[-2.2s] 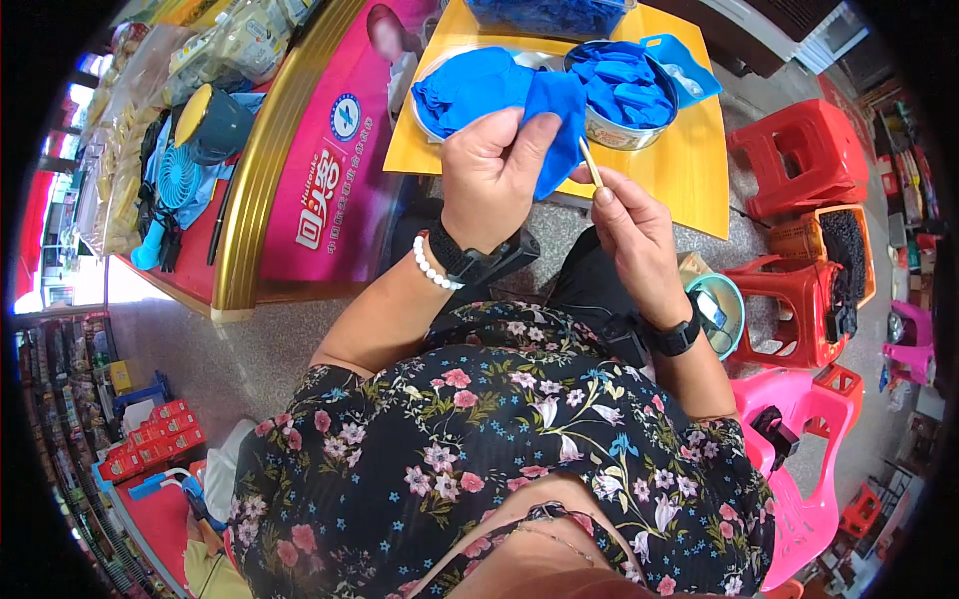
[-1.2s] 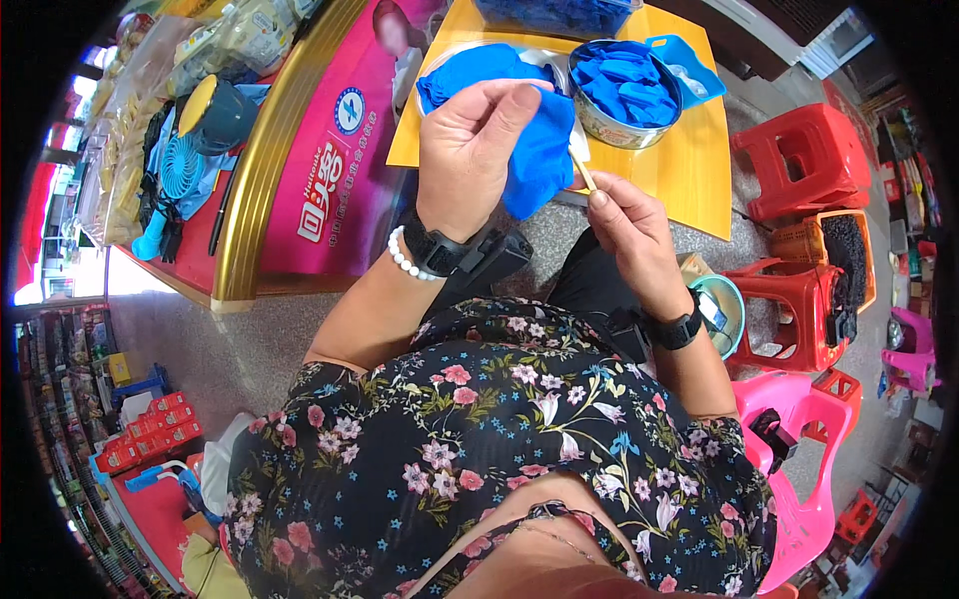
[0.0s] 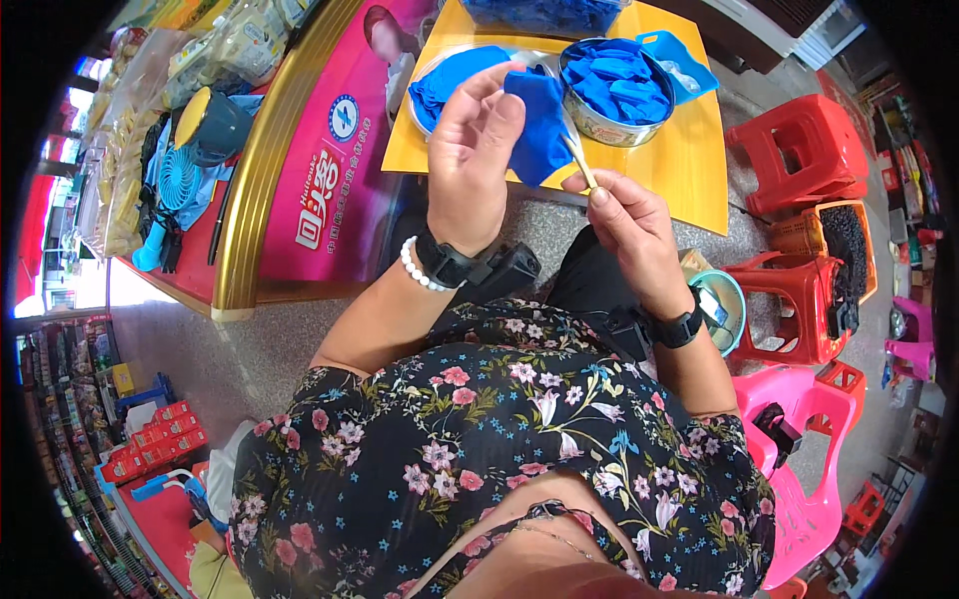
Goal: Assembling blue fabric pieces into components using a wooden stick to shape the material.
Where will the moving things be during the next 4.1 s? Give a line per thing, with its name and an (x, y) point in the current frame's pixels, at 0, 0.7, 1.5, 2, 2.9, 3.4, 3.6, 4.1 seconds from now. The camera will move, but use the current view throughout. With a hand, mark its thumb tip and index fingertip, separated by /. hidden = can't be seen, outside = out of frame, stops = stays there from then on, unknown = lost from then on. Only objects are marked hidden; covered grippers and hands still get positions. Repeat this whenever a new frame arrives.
wooden stick: (578, 159) (582, 174) (586, 191) (580, 179) (575, 180) (588, 178) (586, 180) (577, 171)
blue fabric piece: (538, 129) (577, 134) (559, 144) (542, 133) (535, 151) (561, 149) (559, 153) (532, 136)
left hand: (513, 95)/(523, 90) (557, 128)/(554, 130) (522, 113)/(539, 111) (509, 104)/(525, 96) (528, 117)/(532, 103) (565, 129)/(562, 127) (560, 137)/(546, 144) (512, 105)/(528, 104)
right hand: (595, 191)/(568, 181) (604, 185)/(585, 173) (594, 205)/(567, 210) (591, 201)/(566, 202) stops

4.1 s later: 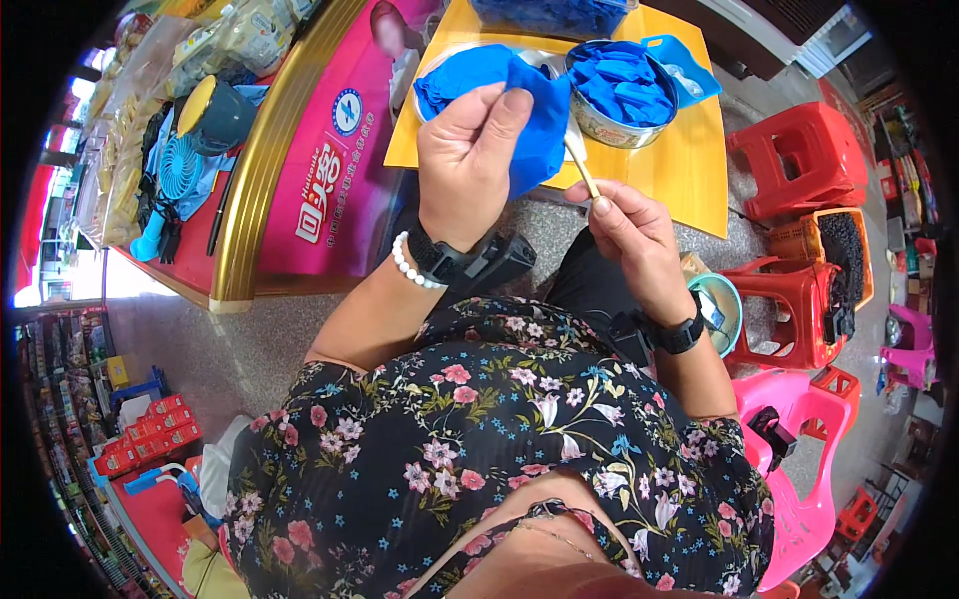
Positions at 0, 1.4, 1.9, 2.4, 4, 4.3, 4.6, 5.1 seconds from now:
wooden stick: (581, 168) (579, 178) (583, 186) (578, 184) hidden (592, 186) stops
blue fabric piece: (538, 132) (552, 147) (557, 156) (549, 153) (563, 156) (554, 156) (558, 165) (555, 153)
left hand: (519, 100)/(535, 100) (540, 106)/(553, 97) (581, 140)/(591, 132) (577, 136)/(580, 134) (546, 100)/(545, 115) (534, 94)/(549, 90) (537, 110)/(552, 97) (530, 87)/(552, 87)

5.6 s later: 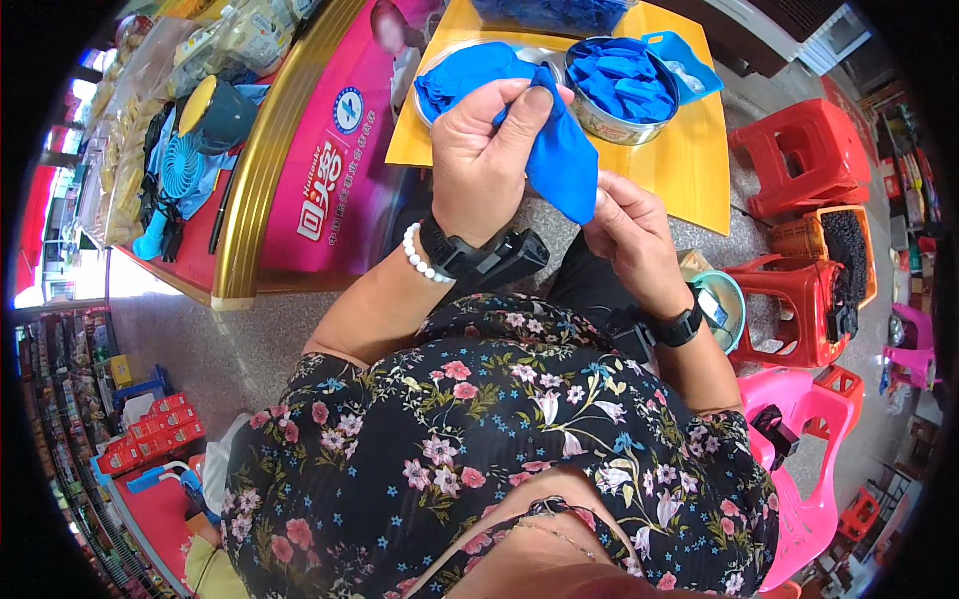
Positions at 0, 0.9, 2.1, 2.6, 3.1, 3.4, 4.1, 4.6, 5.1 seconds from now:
wooden stick: hidden hidden (596, 197) (583, 184) (581, 174) (582, 161) (596, 181) (589, 193) (584, 190)
blue fabric piece: (562, 151) (569, 154) (549, 177) (553, 150) (556, 149) (540, 135) (561, 155) (548, 158) (555, 150)
left hand: (543, 94)/(564, 95) (556, 105)/(572, 105) (556, 114)/(563, 102) (590, 138)/(586, 133) (558, 108)/(566, 111) (512, 87)/(523, 99) (552, 109)/(554, 104) (531, 98)/(532, 84) (533, 97)/(533, 88)
right hand: (595, 194)/(565, 176) (600, 193)/(573, 175) (599, 213)/(575, 208) (594, 208)/(569, 204) (589, 193)/(563, 191) (598, 194)/(569, 196) (601, 194)/(574, 182) (597, 200)/(567, 200) (592, 191)/(566, 179)

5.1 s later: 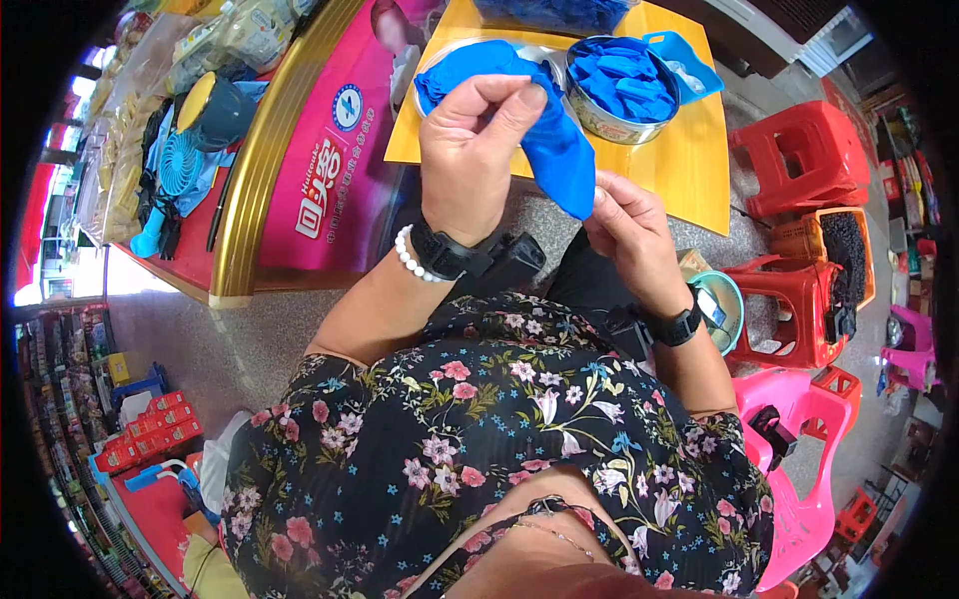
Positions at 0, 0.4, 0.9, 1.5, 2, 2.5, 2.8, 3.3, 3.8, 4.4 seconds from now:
wooden stick: (586, 190) (582, 188) (592, 170) (603, 150) (595, 157) (598, 159) (599, 162) (588, 175) (596, 165) (613, 156)
blue fabric piece: (557, 150) (540, 164) (561, 182) (552, 123) (551, 140) (554, 135) (558, 141) (544, 169) (546, 152) (572, 106)
left hand: (536, 96)/(536, 87) (565, 118)/(563, 111) (591, 184)/(602, 173) (563, 109)/(563, 104) (567, 121)/(531, 145) (552, 99)/(547, 84) (560, 108)/(561, 107) (555, 103)/(562, 96) (556, 112)/(564, 108) (569, 140)/(558, 121)
right hand: (593, 191)/(567, 179) (596, 207)/(578, 211) (612, 182)/(596, 177) (616, 179)/(598, 168) (602, 183)/(580, 179) (606, 184)/(586, 176) (609, 188)/(584, 182) (600, 194)/(584, 184) (611, 195)/(594, 187) (623, 185)/(600, 187)

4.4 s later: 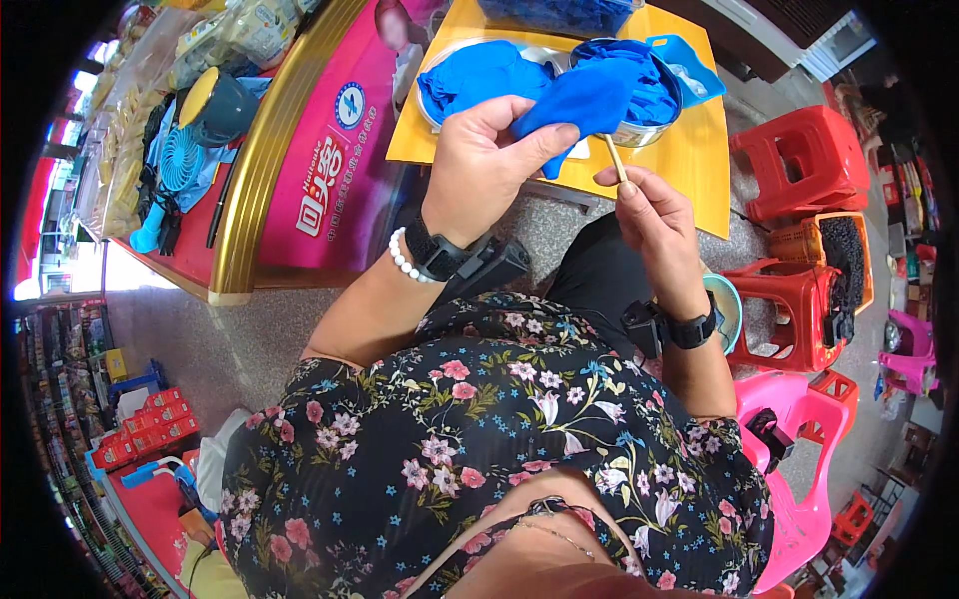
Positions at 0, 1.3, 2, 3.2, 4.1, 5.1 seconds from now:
wooden stick: (614, 157) (605, 166) (604, 168) (626, 152) (670, 130) (658, 49)
blue fabric piece: (575, 108) (567, 135) (574, 137) (581, 140) (594, 140) (626, 82)
left hand: (572, 141)/(560, 122) (561, 109)/(559, 111) (569, 117)/(561, 129) (562, 155)/(572, 144) (556, 120)/(562, 136) (483, 119)/(475, 110)
right hand: (624, 186)/(601, 188) (617, 188)/(598, 186) (607, 181)/(590, 170) (647, 136)/(597, 156) (642, 137)/(625, 150) (659, 84)/(675, 86)

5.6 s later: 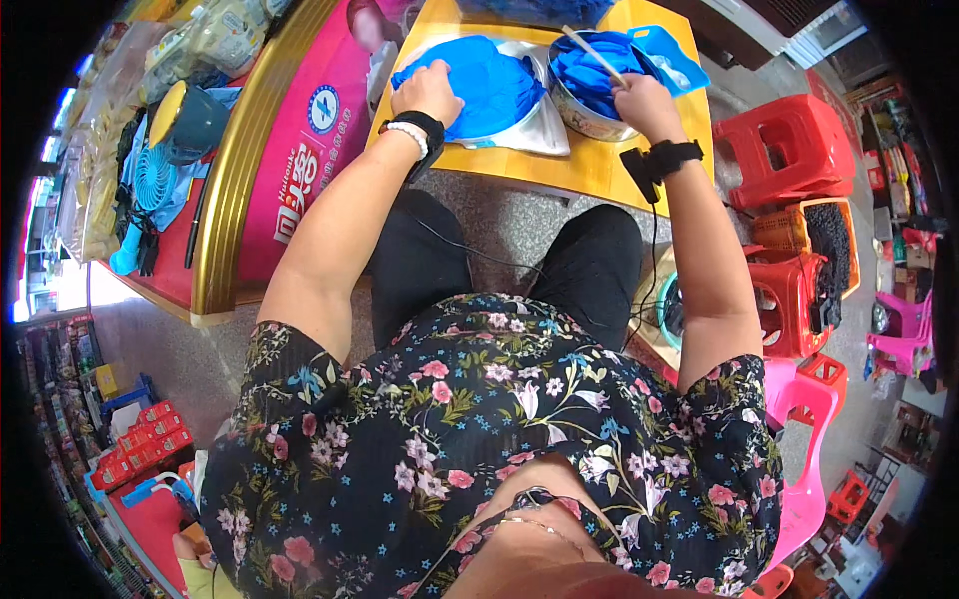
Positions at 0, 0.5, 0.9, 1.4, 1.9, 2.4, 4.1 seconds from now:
wooden stick: (602, 63) (589, 146) (625, 121) (633, 137) (613, 142) (623, 140) (604, 138)
blue fabric piece: (472, 85) (462, 74) (495, 93) (546, 142) (541, 163) (566, 168) (534, 177)
left hand: (460, 101)/(441, 72) (441, 71)/(432, 75) (478, 97)/(487, 110) (521, 137)/(503, 131) (533, 155)/(527, 141) (561, 187)/(549, 166) (535, 151)/(522, 145)
right hand: (620, 87)/(615, 84) (613, 168)/(610, 161) (609, 157)/(607, 169) (580, 151)/(580, 161) (566, 167)/(568, 174) (564, 168)/(579, 178) (565, 156)/(564, 141)

